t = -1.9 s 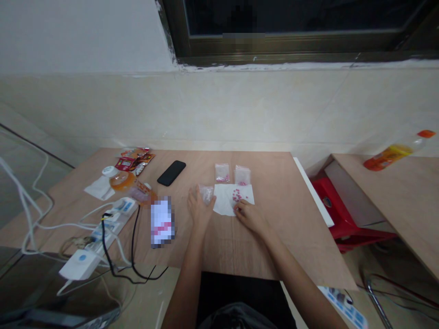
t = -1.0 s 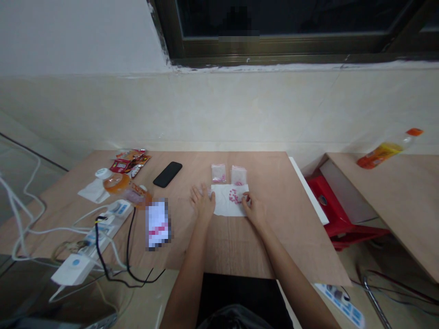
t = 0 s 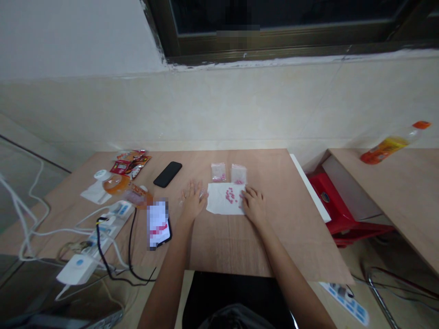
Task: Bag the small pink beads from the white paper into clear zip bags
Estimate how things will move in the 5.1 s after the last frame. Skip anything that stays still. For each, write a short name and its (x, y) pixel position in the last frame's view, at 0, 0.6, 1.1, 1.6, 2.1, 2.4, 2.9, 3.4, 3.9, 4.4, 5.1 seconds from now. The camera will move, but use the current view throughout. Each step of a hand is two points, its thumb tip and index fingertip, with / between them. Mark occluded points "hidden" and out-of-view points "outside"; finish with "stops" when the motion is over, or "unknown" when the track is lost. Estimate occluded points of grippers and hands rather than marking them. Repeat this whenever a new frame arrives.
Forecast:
clear zip bag: (239, 174) (239, 174) (239, 174) (238, 173) (233, 182) (233, 197) (232, 209) (236, 217) (235, 221) (236, 223) (239, 218)
left hand: (205, 194)/(200, 182) (228, 201)/(227, 189) (233, 192)/(232, 185) (239, 180)/(237, 179) (227, 185)/(227, 188) (226, 198)/(226, 202) (221, 204)/(222, 207) (239, 216)/(240, 217) (235, 222)/(237, 230) (232, 225)/(232, 233) (244, 233)/(249, 233)
right hand: (245, 199)/(241, 193) (247, 200)/(241, 192) (251, 200)/(245, 191) (251, 199)/(245, 191) (252, 194)/(248, 190) (247, 194)/(243, 203) (241, 209)/(241, 217) (238, 217)/(239, 223) (237, 223)/(238, 231) (244, 221)/(240, 219) (242, 212)/(234, 214)

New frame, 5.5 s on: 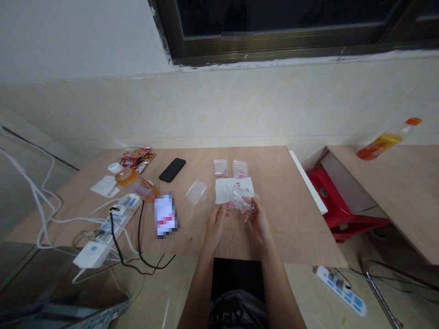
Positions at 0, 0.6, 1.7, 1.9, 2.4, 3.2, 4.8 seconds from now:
clear zip bag: (241, 200) (238, 203) (231, 206) (230, 206) (230, 209) (224, 210) (196, 189)
left hand: (226, 203)/(230, 205) (232, 207)/(229, 203) (227, 203)/(228, 204) (226, 203)/(226, 205) (225, 207)/(225, 207) (220, 207)/(211, 195) (195, 194)/(188, 190)
right hand: (252, 198)/(242, 199) (243, 200)/(242, 207) (236, 201)/(235, 204) (236, 201)/(233, 207) (236, 203)/(235, 208) (233, 203)/(237, 215) unknown

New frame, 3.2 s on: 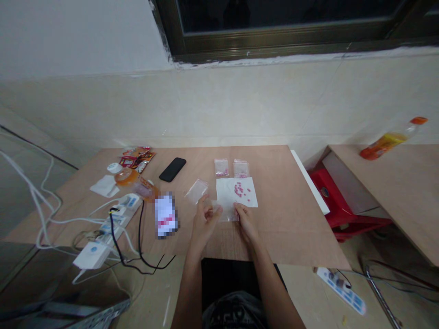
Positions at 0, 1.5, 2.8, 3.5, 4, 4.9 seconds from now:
clear zip bag: (225, 211) (197, 187) (200, 184) (197, 182) (200, 185) (196, 190)
left hand: (221, 208)/(212, 196) (195, 194)/(188, 191) (209, 186)/(196, 175) (204, 178)/(192, 173) (208, 182)/(198, 176) (218, 170)/(215, 169)

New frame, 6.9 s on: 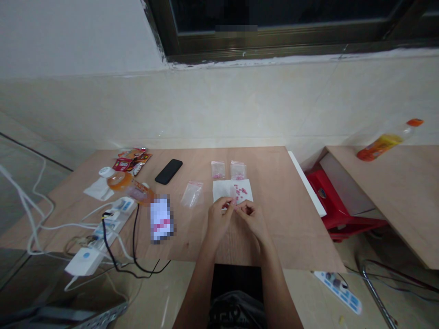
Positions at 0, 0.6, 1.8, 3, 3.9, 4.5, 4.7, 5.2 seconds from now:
clear zip bag: (234, 196) (234, 198) (237, 200) (236, 204) (237, 206) (234, 208) (232, 209) (229, 209)
left hand: (234, 202)/(237, 203) (232, 204)/(235, 209) (237, 208)/(240, 210) (224, 206)/(229, 204) (233, 214)/(235, 207) (225, 210)/(227, 210) (224, 210)/(224, 214) (222, 213)/(222, 221)
right hand: (235, 207)/(236, 212) (235, 207)/(237, 218) (240, 202)/(232, 204) (245, 198)/(239, 202) (241, 199)/(237, 204) (238, 200)/(236, 205) (238, 200)/(237, 207) (244, 200)/(239, 209)

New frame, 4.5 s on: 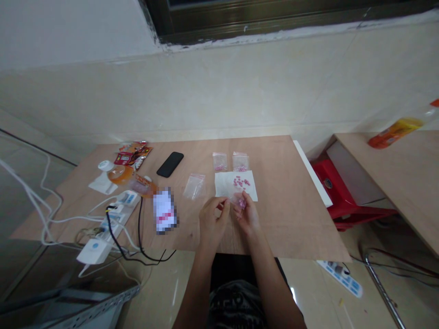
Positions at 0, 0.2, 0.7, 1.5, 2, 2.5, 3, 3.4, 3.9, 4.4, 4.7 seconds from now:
clear zip bag: (236, 200) (234, 201) (231, 201) (233, 196) (226, 180) (191, 180) (190, 182) (190, 180) (194, 177) stops
bunch of small pink beads: (241, 205) (241, 205) (245, 204) hidden hidden (240, 182) (238, 184) (238, 185) hidden hidden hidden
left hand: (227, 202)/(229, 202) (226, 202)/(227, 205) (224, 205)/(224, 212) (224, 197)/(225, 190) (210, 192)/(213, 188) (194, 192)/(189, 186) (198, 197)/(193, 190) (204, 188)/(187, 178) (208, 180)/(193, 168) (208, 175)/(193, 167) (207, 176)/(194, 169)
right hand: (241, 192)/(238, 197) (240, 192)/(239, 199) (246, 191)/(242, 200) (238, 193)/(240, 203) (243, 187)/(245, 200) (239, 171)/(241, 179) (236, 178)/(239, 181) stops

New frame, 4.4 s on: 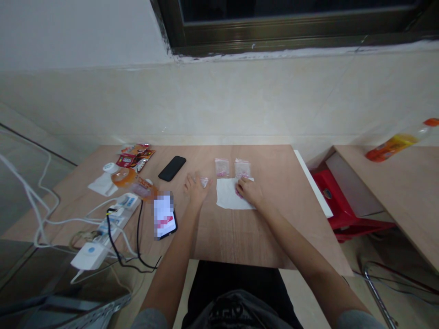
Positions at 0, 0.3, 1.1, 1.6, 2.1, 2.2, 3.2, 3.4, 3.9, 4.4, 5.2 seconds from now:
clear zip bag: (222, 167) (222, 167) (222, 167) (222, 167) (222, 167) (222, 167) (224, 167) (226, 171) (233, 195) (233, 201) (234, 207)
right hand: (237, 185)/(239, 188) (237, 186)/(239, 188) (258, 176)/(258, 174) (256, 176)/(256, 176) (250, 185)/(251, 184) (252, 183)/(253, 184) (257, 181)/(257, 184) (257, 181)/(256, 183) (244, 199)/(244, 205) (240, 205)/(242, 211) (240, 211)/(239, 216)

